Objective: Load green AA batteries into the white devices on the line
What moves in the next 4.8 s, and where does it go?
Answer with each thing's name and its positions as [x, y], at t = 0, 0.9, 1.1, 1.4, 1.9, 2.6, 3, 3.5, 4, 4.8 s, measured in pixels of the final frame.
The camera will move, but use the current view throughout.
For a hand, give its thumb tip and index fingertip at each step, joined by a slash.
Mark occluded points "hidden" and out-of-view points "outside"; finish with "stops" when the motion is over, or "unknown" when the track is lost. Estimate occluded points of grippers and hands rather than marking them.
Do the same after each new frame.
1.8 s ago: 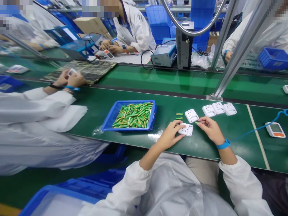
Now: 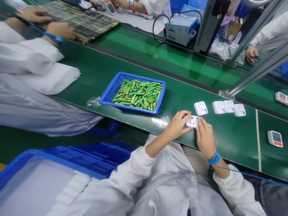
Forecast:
white square device: [193, 122] [193, 123] [193, 123] [193, 123] [193, 123] [193, 123] [193, 123] [193, 124] [227, 133] [270, 137]
green AA battery: [198, 122] [198, 123] [198, 123] [198, 123] [198, 123] hidden hidden [197, 125] [229, 137] hidden
green AA battery: [189, 112] [190, 111] [191, 112] [191, 115] [189, 118] [191, 119] [192, 120] [192, 122] [194, 126] hidden
green AA battery: hidden [188, 112] [189, 112] [193, 115] [200, 124] [197, 123] [197, 122] [195, 125] [228, 139] hidden
left hand: [191, 127]/[193, 119] [187, 113]/[187, 112] [187, 113]/[188, 112] [189, 116]/[189, 115] [187, 120]/[191, 116] [187, 120]/[192, 117] [187, 120]/[191, 118] [186, 122]/[189, 120] [188, 126]/[190, 125] [149, 91]/[151, 90]
right hand: [198, 128]/[196, 117] [202, 126]/[199, 121] [198, 119]/[194, 114] [194, 116]/[190, 113] [202, 126]/[201, 123] [196, 131]/[192, 124] [194, 132]/[191, 124] [188, 127]/[194, 116] [223, 135]/[231, 127] [250, 135]/[253, 128]

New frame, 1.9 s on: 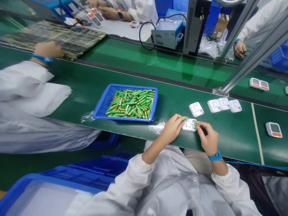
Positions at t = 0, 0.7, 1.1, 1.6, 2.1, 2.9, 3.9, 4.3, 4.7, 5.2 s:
white square device: [189, 125] [190, 125] [190, 125] [190, 126] [226, 131] [269, 129] [269, 129] hidden hidden hidden
green AA battery: [195, 125] hidden hidden [194, 127] [228, 135] hidden hidden hidden hidden hidden
green AA battery: [184, 121] [187, 122] [188, 123] [189, 124] [191, 129] hidden hidden hidden hidden hidden
green AA battery: [197, 125] [194, 124] [194, 123] [193, 126] [228, 136] hidden hidden hidden hidden hidden
pair of green AA batteries: hidden hidden hidden hidden hidden hidden [186, 106] [205, 102] [204, 107] [200, 109]
left hand: [184, 123]/[188, 118] [184, 123]/[189, 119] [183, 123]/[188, 120] [183, 124]/[186, 123] [186, 128]/[188, 127] [142, 99]/[144, 97] [191, 111]/[191, 109] [200, 110]/[201, 100] [195, 117]/[198, 105] [195, 115]/[195, 103]
right hand: [199, 127]/[198, 124] [194, 132]/[190, 126] [192, 134]/[188, 126] [187, 130]/[191, 117] [222, 133]/[229, 124] [248, 130]/[250, 122] [186, 108]/[183, 103] [209, 100]/[204, 100] [204, 106]/[203, 103] [200, 107]/[199, 107]

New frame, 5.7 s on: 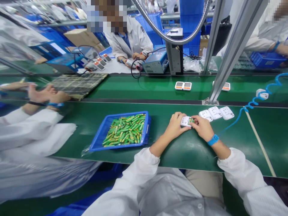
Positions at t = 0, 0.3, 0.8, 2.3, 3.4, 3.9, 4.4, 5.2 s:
white square device: [187, 121] [187, 121] [187, 122] [185, 127] [185, 126] [186, 125] [185, 125] [188, 128]
pair of green AA batteries: [192, 121] [192, 121] [190, 123] [191, 126] [191, 125] [189, 124] [190, 125] [192, 127]
left hand: [190, 129]/[187, 116] [190, 129]/[187, 117] [190, 129]/[187, 117] [188, 135]/[187, 121] [189, 134]/[185, 121] [189, 131]/[186, 120] [190, 131]/[186, 119] [190, 134]/[188, 122]
right hand: [190, 123]/[190, 119] [191, 124]/[189, 119] [192, 124]/[189, 122] [192, 127]/[190, 127] [190, 127]/[190, 124] [190, 131]/[186, 128] [191, 130]/[187, 125] [187, 125]/[192, 125]

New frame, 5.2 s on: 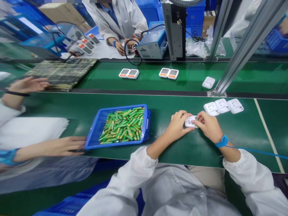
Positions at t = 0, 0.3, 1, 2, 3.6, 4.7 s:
white square device: [191, 122] [191, 120] [191, 119] [202, 124] hidden hidden
white square device: [208, 83] [208, 83] [208, 83] [208, 83] [192, 80] [176, 130]
white square device: hidden hidden hidden outside [271, 72] [192, 123]
pair of green AA batteries: [197, 122] [196, 119] [194, 118] [207, 126] hidden hidden
left hand: [193, 129]/[192, 116] [193, 127]/[191, 115] [192, 125]/[191, 114] [200, 134]/[202, 116] [192, 79]/[193, 74] [182, 130]/[179, 117]
right hand: [192, 120]/[197, 120] [198, 119]/[197, 120] [195, 131]/[190, 119] [206, 128]/[200, 120] [266, 65]/[270, 67] [196, 128]/[198, 114]

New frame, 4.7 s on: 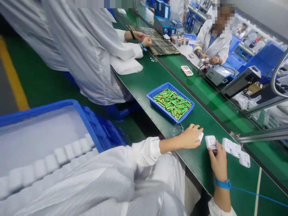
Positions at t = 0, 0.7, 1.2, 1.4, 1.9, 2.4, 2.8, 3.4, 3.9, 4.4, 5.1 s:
white square device: [200, 137] hidden hidden hidden [205, 139] [212, 140] [212, 141] stops
white square device: [211, 142] [209, 135] [208, 131] stops
small bunch of green AA batteries: hidden hidden [177, 112] [182, 111] [205, 127] [210, 146] [208, 146] [207, 146] [211, 148] [210, 147] [210, 145]
right hand: [210, 148]/[214, 140] [188, 119]/[189, 116] [175, 113]/[177, 115] [180, 112]/[181, 114] [205, 125]/[203, 126] [210, 145]/[208, 145] [207, 144]/[206, 145] [208, 146]/[207, 140] [209, 145]/[206, 144] [210, 144]/[208, 141] [208, 143]/[208, 140]

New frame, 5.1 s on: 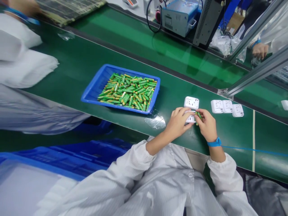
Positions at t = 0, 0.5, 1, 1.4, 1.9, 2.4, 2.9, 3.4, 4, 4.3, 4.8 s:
small bunch of green AA batteries: [198, 116] [196, 123] [202, 117] [200, 118] [199, 121] [198, 117] [197, 115] hidden hidden hidden hidden
left hand: [191, 122]/[194, 115] [192, 122]/[194, 113] [191, 123]/[193, 112] [191, 123]/[194, 111] [191, 123]/[193, 112] [191, 123]/[193, 112] [191, 123]/[193, 112] [192, 124]/[194, 112] [191, 108]/[195, 99] [191, 109]/[194, 100] [193, 107]/[194, 100]
right hand: [195, 115]/[194, 112] [196, 119]/[192, 116] [204, 116]/[202, 113] [203, 119]/[199, 115] [200, 122]/[196, 121] [198, 122]/[197, 120] [193, 126]/[192, 118] [201, 122]/[197, 114] [203, 104]/[202, 103] [200, 101]/[197, 99] [197, 105]/[194, 99]

